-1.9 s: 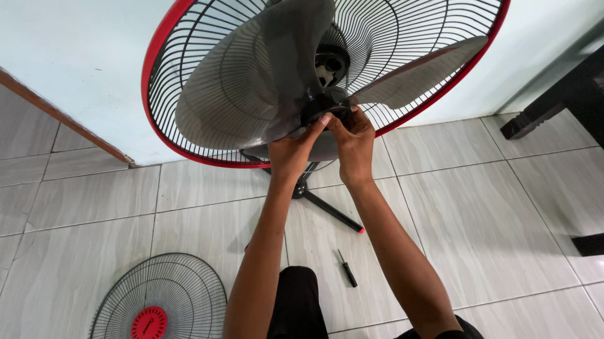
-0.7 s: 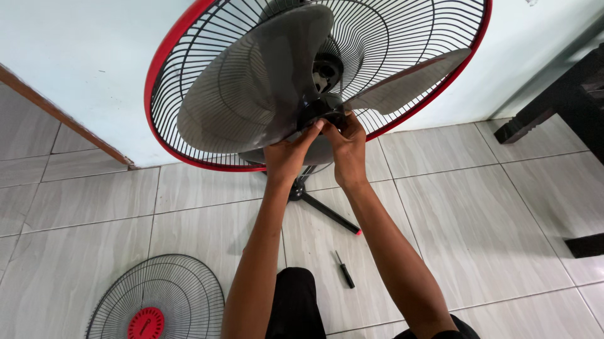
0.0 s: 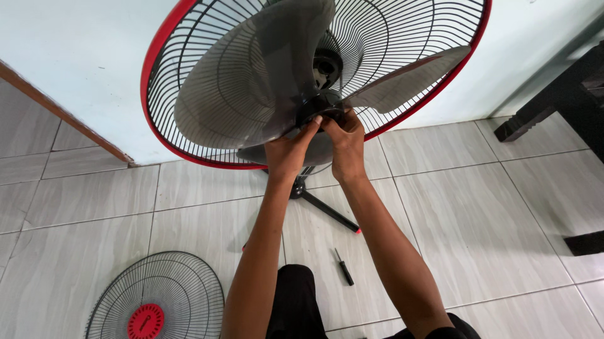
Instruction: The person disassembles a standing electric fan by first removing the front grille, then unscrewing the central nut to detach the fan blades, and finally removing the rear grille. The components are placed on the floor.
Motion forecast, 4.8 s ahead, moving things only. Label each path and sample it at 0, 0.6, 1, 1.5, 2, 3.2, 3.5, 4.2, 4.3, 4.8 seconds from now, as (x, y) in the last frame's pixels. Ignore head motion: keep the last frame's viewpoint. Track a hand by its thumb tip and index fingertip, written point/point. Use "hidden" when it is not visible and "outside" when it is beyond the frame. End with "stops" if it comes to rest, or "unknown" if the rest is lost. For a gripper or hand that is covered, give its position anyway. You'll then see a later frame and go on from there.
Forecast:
grey three-blade fan propeller: (320, 108) (318, 108) (319, 111) (321, 112) (320, 111) (323, 109) (317, 112) (311, 115) stops
left hand: (319, 119)/(312, 108) (317, 121)/(311, 110) (294, 139)/(292, 125) (284, 127)/(285, 124) (285, 127)/(287, 126) (318, 124)/(310, 108) (309, 133)/(306, 114) (283, 128)/(287, 121) (281, 125)/(285, 119) (281, 101)/(290, 89)
right hand: (323, 117)/(326, 109) (320, 119)/(321, 110) (322, 116)/(323, 113) (316, 117)/(323, 109) (318, 119)/(321, 113) (324, 120)/(328, 109) (323, 137)/(362, 121) (289, 139)/(322, 85) (294, 136)/(324, 88) (296, 131)/(318, 90)

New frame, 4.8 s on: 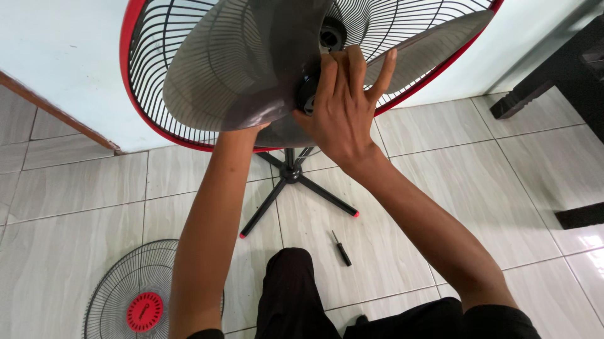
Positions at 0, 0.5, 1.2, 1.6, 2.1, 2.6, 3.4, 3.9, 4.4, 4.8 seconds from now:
grey three-blade fan propeller: (317, 89) (317, 89) (320, 102) (319, 111) (275, 151) (249, 183) (194, 254) outside outside outside
standing fan with red-rimmed rear grille: (329, 26) (330, 24) (291, 26) (305, 30) (268, 178) stops
left hand: (281, 75)/(290, 62) (283, 69)/(284, 50) (265, 67)/(257, 46) (275, 112)/(267, 94) (282, 189)/(264, 148) (272, 201)/(262, 185) (219, 247)/(203, 229) outside outside outside
right hand: (300, 105)/(327, 58) (302, 108)/(328, 58) (302, 127)/(328, 72) (298, 130)/(325, 80) (266, 167)/(274, 118) (289, 215)/(297, 194) (227, 238)/(219, 233) outside outside outside

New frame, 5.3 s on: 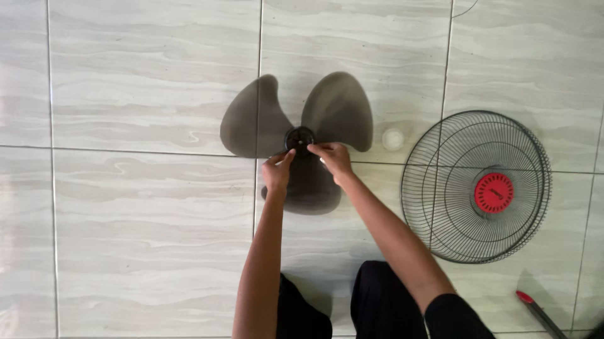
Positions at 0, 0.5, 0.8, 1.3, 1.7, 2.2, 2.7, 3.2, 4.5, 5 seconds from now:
grey three-blade fan propeller: (300, 141) (300, 141) (320, 143) (320, 143) (320, 143) (320, 143) hidden hidden hidden hidden
left hand: (293, 152)/(287, 155) (288, 153)/(280, 154) (291, 157)/(280, 155) (405, 170)/(399, 160) (531, 252)/(535, 234) outside outside outside unknown
right hand: (309, 147)/(313, 151) (310, 148)/(315, 154) (338, 149)/(339, 151) (476, 184)/(464, 170) outside/(597, 268) outside outside outside unknown

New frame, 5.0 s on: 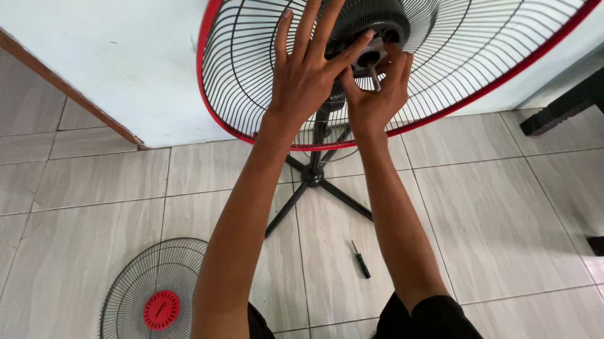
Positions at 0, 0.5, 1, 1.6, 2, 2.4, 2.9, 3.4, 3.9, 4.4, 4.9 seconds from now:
left hand: (327, 46)/(371, 32) (339, 52)/(368, 29) (332, 51)/(370, 30) (330, 50)/(374, 33) (338, 48)/(376, 33) (335, 53)/(371, 36) (345, 57)/(371, 35) (339, 56)/(364, 33) (336, 52)/(362, 32) (345, 55)/(361, 33) (342, 58)/(360, 33)
right hand: (345, 62)/(384, 42) (352, 51)/(385, 52) (352, 50)/(377, 58) (354, 67)/(382, 42) (358, 68)/(376, 39) (370, 70)/(377, 39) (353, 69)/(398, 47) (355, 74)/(389, 40) (350, 64)/(385, 45) (348, 61)/(388, 49) (345, 65)/(387, 51)

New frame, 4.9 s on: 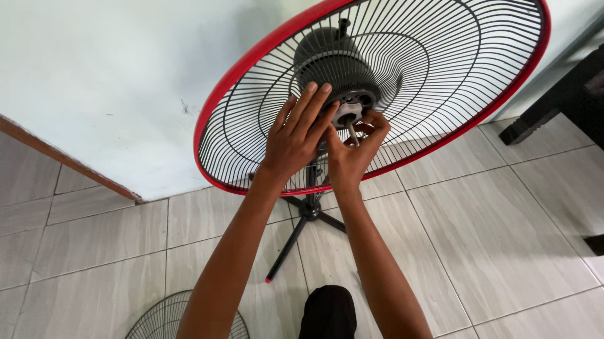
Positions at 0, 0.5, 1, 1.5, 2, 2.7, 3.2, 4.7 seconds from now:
right hand: (327, 126)/(362, 111) (329, 133)/(361, 118) (328, 135)/(360, 112) (330, 137)/(355, 112) (331, 127)/(358, 115) (325, 128)/(360, 112) (329, 122)/(356, 113) (339, 118)/(360, 115)

